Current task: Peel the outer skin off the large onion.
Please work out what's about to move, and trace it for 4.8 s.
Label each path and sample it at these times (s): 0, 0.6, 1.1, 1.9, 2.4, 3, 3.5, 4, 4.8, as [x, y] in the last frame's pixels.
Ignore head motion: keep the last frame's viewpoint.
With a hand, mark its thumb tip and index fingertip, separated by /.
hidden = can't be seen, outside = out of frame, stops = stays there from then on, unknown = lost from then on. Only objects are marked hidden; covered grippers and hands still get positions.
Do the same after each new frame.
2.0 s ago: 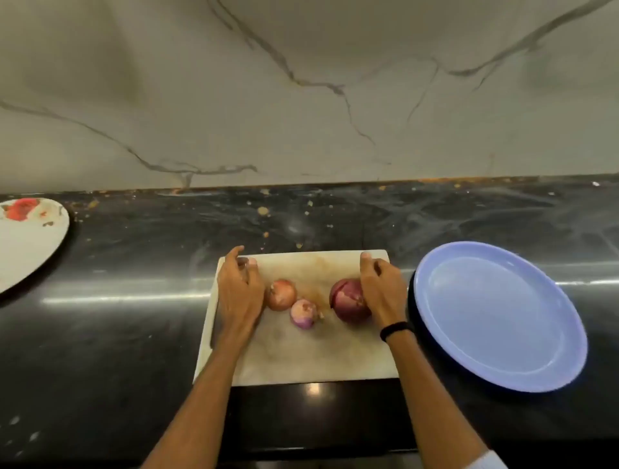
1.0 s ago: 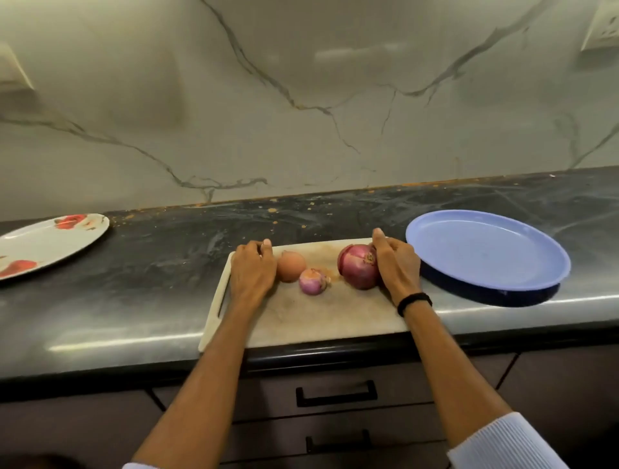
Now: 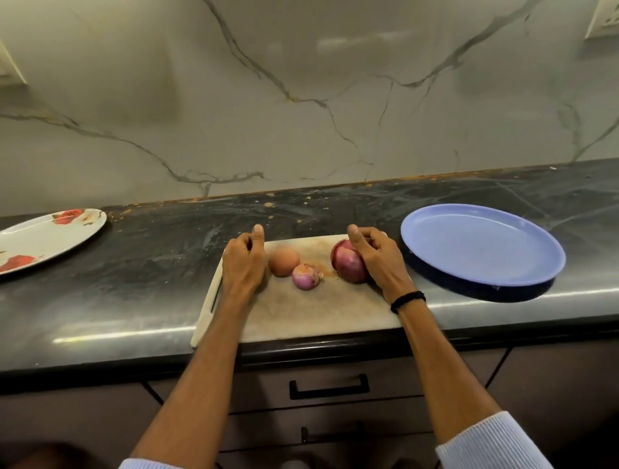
large red onion: [351, 261] [354, 257] [361, 246] [354, 250] [355, 249] [346, 246] [332, 254] [334, 254] [318, 240]
small pink-purple onion: [306, 277] [306, 277] [307, 271] [279, 251] stops
small pink onion skin piece: hidden hidden hidden hidden hidden hidden hidden [343, 229] [351, 247]
left hand: [254, 225]/[261, 248] [262, 227]/[269, 241] [328, 280]/[307, 265] [300, 250]/[266, 243] [293, 232]/[274, 223] [346, 281]/[319, 219] [343, 270]/[313, 211] [342, 278]/[326, 226] [328, 262]/[311, 220]
right hand: [353, 228]/[349, 236] [336, 250]/[349, 230] [353, 232]/[367, 224] [343, 241]/[358, 227] [343, 240]/[360, 226] [343, 234]/[350, 223] [327, 241]/[331, 227] [353, 228]/[349, 224] [353, 227]/[354, 223]

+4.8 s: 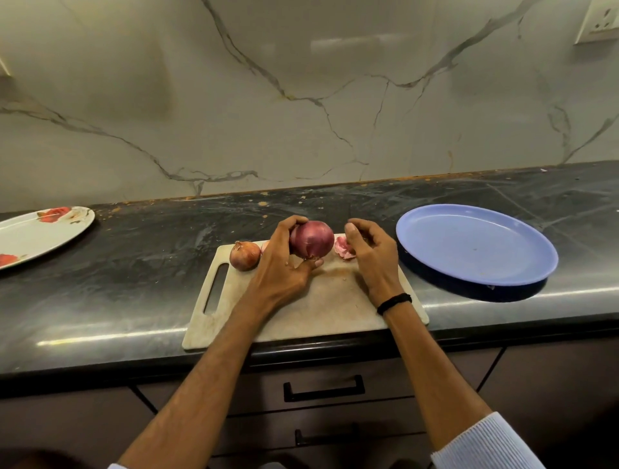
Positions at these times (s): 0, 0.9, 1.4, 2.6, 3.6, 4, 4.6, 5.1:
large red onion: [312, 240] [317, 245] [318, 251] [325, 258] [316, 250] [322, 254] [312, 241] [300, 237]
left hand: [323, 262]/[307, 219] [337, 268]/[307, 221] [332, 273]/[311, 225] [334, 280]/[322, 233] [328, 271]/[309, 225] [330, 271]/[322, 228] [322, 264]/[301, 219] [315, 255]/[290, 215]
right hand: [349, 227]/[349, 223] [328, 242]/[329, 224] [328, 243]/[330, 232] [344, 233]/[339, 240] [326, 238]/[328, 235] [341, 240]/[332, 248] [358, 237]/[348, 239] [335, 232]/[336, 218]

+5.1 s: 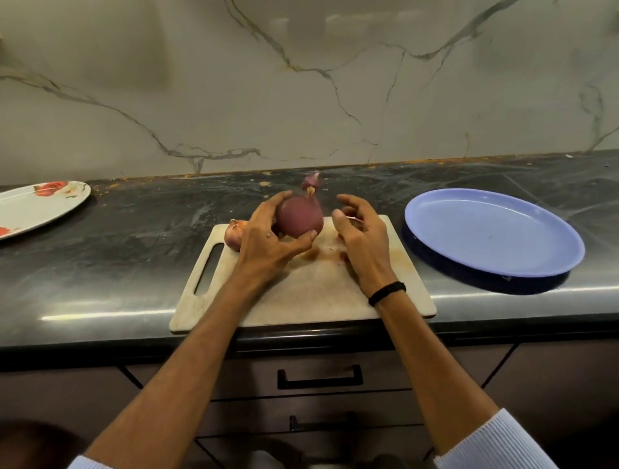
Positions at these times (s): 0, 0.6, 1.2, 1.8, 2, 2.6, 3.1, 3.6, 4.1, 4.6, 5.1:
large red onion: [300, 217] [309, 224] [296, 219] [284, 219] [284, 219] [296, 224] [298, 220] [295, 220] [297, 221] [297, 223] [301, 228]
large red onion skin piece: hidden hidden [330, 220] [350, 201] [341, 221] [341, 221] [341, 221] [342, 218] [330, 213] stops
left hand: [316, 236]/[290, 193] [323, 248]/[298, 199] [301, 221]/[293, 194] [301, 214]/[282, 198] [299, 211]/[282, 196] [277, 198]/[293, 204] [296, 207]/[298, 201] [286, 205]/[294, 203] [292, 205]/[297, 203] [291, 206]/[298, 209] [293, 208]/[301, 214]
right hand: [338, 211]/[340, 197] [332, 212]/[332, 208] [358, 208]/[356, 208] [368, 196]/[363, 207] [356, 192]/[353, 199] [294, 245]/[306, 205] [329, 220]/[324, 210] [336, 231]/[359, 211] [355, 217]/[351, 189] [326, 247]/[331, 238] [337, 224]/[337, 220]

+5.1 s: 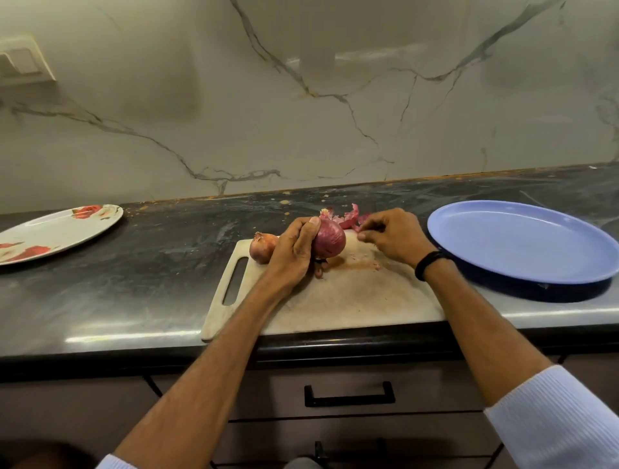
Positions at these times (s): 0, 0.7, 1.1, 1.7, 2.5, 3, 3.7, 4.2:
large red onion: [325, 239] [323, 232] [332, 230] [330, 226] [317, 215] [314, 214] [335, 231] [337, 232]
left hand: [317, 219]/[324, 225] [317, 214]/[326, 213] [321, 219]/[325, 211] [333, 236]/[314, 189] [307, 218]/[302, 198] [306, 218]/[301, 197] [342, 242]/[326, 205] [344, 254]/[329, 209]
right hand: [360, 235]/[359, 232] [327, 241]/[332, 222] [334, 241]/[339, 213] [342, 225]/[348, 208] [386, 226]/[380, 202] [385, 221]/[375, 206] [340, 229]/[344, 210] [354, 225]/[353, 221]

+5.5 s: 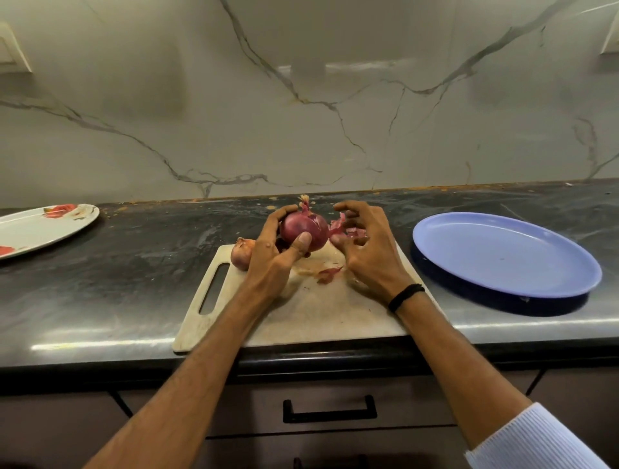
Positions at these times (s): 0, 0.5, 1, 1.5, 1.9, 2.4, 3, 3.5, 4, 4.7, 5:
large red onion: [305, 231] [309, 238] [309, 238] [308, 237] [308, 240] [303, 236] [310, 244] [313, 247] [309, 242] [282, 222] [294, 231]
left hand: [311, 237]/[298, 210] [315, 245]/[308, 214] [315, 242]/[307, 215] [309, 240]/[307, 217] [310, 241]/[310, 218] [305, 233]/[303, 215] [314, 243]/[315, 221] [317, 245]/[317, 223] [308, 238]/[310, 220] [266, 214]/[281, 216] [282, 225]/[290, 212]
right hand: [333, 237]/[336, 208] [321, 256]/[322, 224] [322, 254]/[322, 223] [323, 250]/[326, 224] [324, 253]/[323, 229] [323, 239]/[322, 218] [335, 232]/[330, 231] [343, 236]/[331, 238] [334, 232]/[325, 222] [338, 233]/[333, 233] [329, 247]/[334, 212]

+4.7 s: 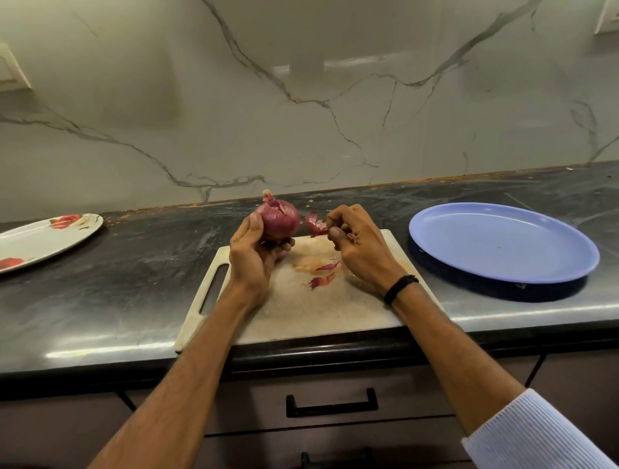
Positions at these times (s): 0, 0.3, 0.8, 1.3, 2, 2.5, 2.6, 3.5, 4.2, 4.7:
large red onion: [277, 220] [289, 229] [302, 236] [302, 234] [304, 236] [302, 233] [303, 233] [299, 230] [306, 234] [308, 233]
left hand: [260, 214]/[276, 215] [275, 224]/[284, 211] [285, 224]/[299, 215] [292, 228]/[302, 221] [293, 227]/[304, 223] [295, 228]/[300, 219] [296, 230]/[299, 219] [299, 239]/[289, 211] [322, 254]/[302, 211] [322, 254]/[299, 211]
right hand: [332, 229]/[326, 229] [324, 243]/[327, 208] [301, 264]/[312, 215] [302, 255]/[317, 215] [304, 255]/[318, 228] [304, 252]/[315, 213] [306, 251]/[315, 215] [318, 230]/[318, 218] [321, 228]/[319, 215] [330, 226]/[322, 216]

